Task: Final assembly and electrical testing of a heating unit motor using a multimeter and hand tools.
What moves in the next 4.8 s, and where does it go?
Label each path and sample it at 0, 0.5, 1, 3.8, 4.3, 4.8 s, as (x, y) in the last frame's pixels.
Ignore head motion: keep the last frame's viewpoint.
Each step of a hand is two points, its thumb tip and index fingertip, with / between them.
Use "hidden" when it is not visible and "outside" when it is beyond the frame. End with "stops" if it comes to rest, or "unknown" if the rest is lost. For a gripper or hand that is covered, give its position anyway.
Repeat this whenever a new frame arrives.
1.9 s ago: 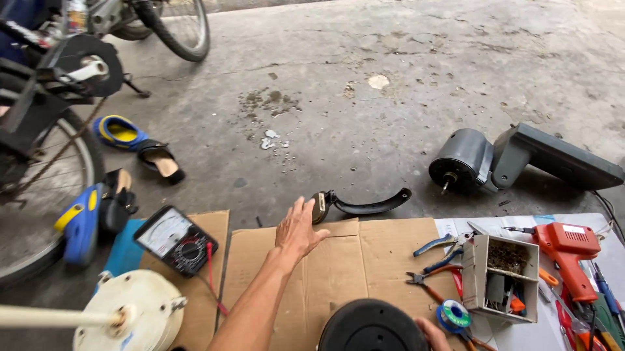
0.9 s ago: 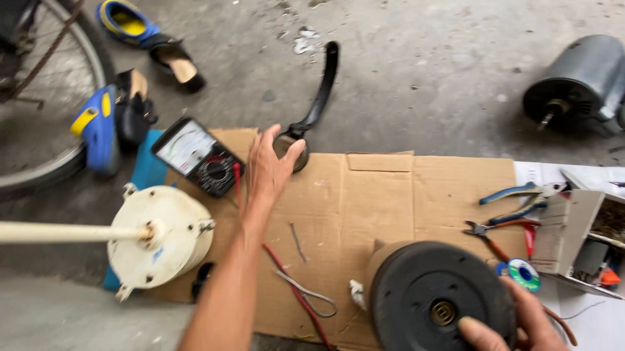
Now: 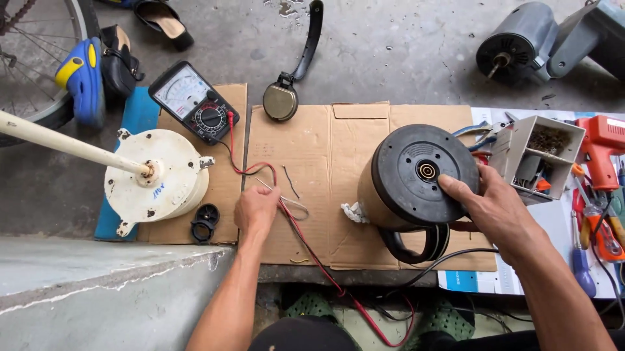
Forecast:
electric kettle with round black base: (420, 180) (413, 174) (411, 152) hidden hidden hidden
looped grey-white wire: (287, 202) (297, 191) (300, 190) hidden hidden hidden
left hand: (275, 190)/(271, 200) (327, 192)/(303, 172) (389, 170)/(356, 124) unknown
right hand: (442, 180)/(456, 168) (433, 170)/(451, 166) (431, 153)/(434, 152) outside outside outside

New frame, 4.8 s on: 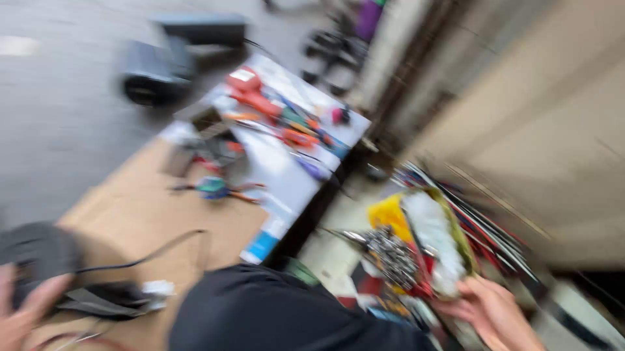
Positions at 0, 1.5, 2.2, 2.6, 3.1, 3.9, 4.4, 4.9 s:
electric kettle with round black base: hidden (37, 308) (34, 299) (44, 300) (47, 301) (51, 301) (45, 302) (41, 301)
yellow tin with screws stuck on its side: (418, 244) (145, 169) (139, 169) stops
right hand: (463, 289)/(450, 284) (154, 136)/(157, 139) (202, 207)/(202, 204) (182, 189)/(181, 184) (159, 177)/(161, 176) (156, 177)/(159, 179) (161, 180)/(163, 180) (161, 205)/(158, 190)

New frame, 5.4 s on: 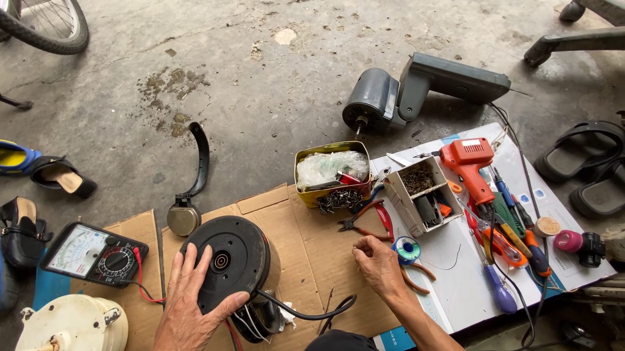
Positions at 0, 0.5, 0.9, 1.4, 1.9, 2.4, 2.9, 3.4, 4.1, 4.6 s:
right hand: (355, 252)/(353, 249) (366, 210)/(364, 204) (363, 206)/(361, 202) (366, 202)/(363, 205) (370, 208)/(364, 208) (369, 213)/(365, 213) (354, 203)/(355, 196) (353, 198)/(356, 193) (360, 211)/(357, 210) (361, 204)/(357, 207)

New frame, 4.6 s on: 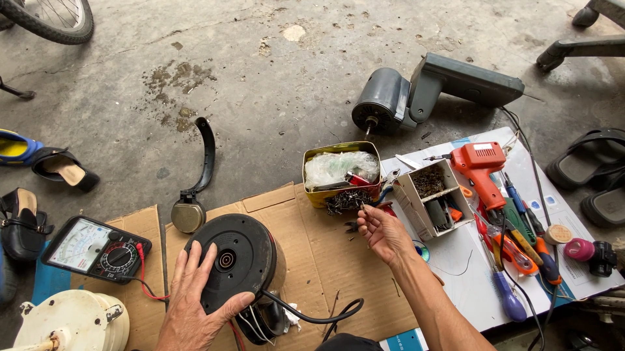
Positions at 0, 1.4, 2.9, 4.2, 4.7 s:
left hand: (248, 299)/(214, 252) (245, 295)/(211, 250) (247, 294)/(212, 249) (243, 295)/(207, 246) (260, 295)/(203, 242)
right hand: (369, 206)/(366, 209) (369, 248)/(364, 247) (347, 193)/(347, 192) (359, 259)/(358, 249) (358, 261)/(359, 263)

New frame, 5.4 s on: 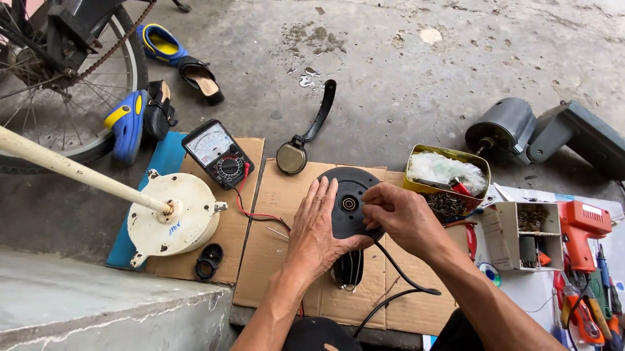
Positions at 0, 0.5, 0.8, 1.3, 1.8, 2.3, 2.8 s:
left hand: (372, 242)/(333, 181) (369, 240)/(334, 180) (370, 239)/(337, 182) (370, 238)/(344, 194) (356, 237)/(341, 192) (338, 242)/(333, 206) (338, 228)/(332, 208)
right hand: (365, 211)/(360, 200) (348, 217)/(346, 212) (351, 222)/(350, 206) (353, 222)/(350, 213) (356, 213)/(357, 208) (414, 227)/(411, 209) outside

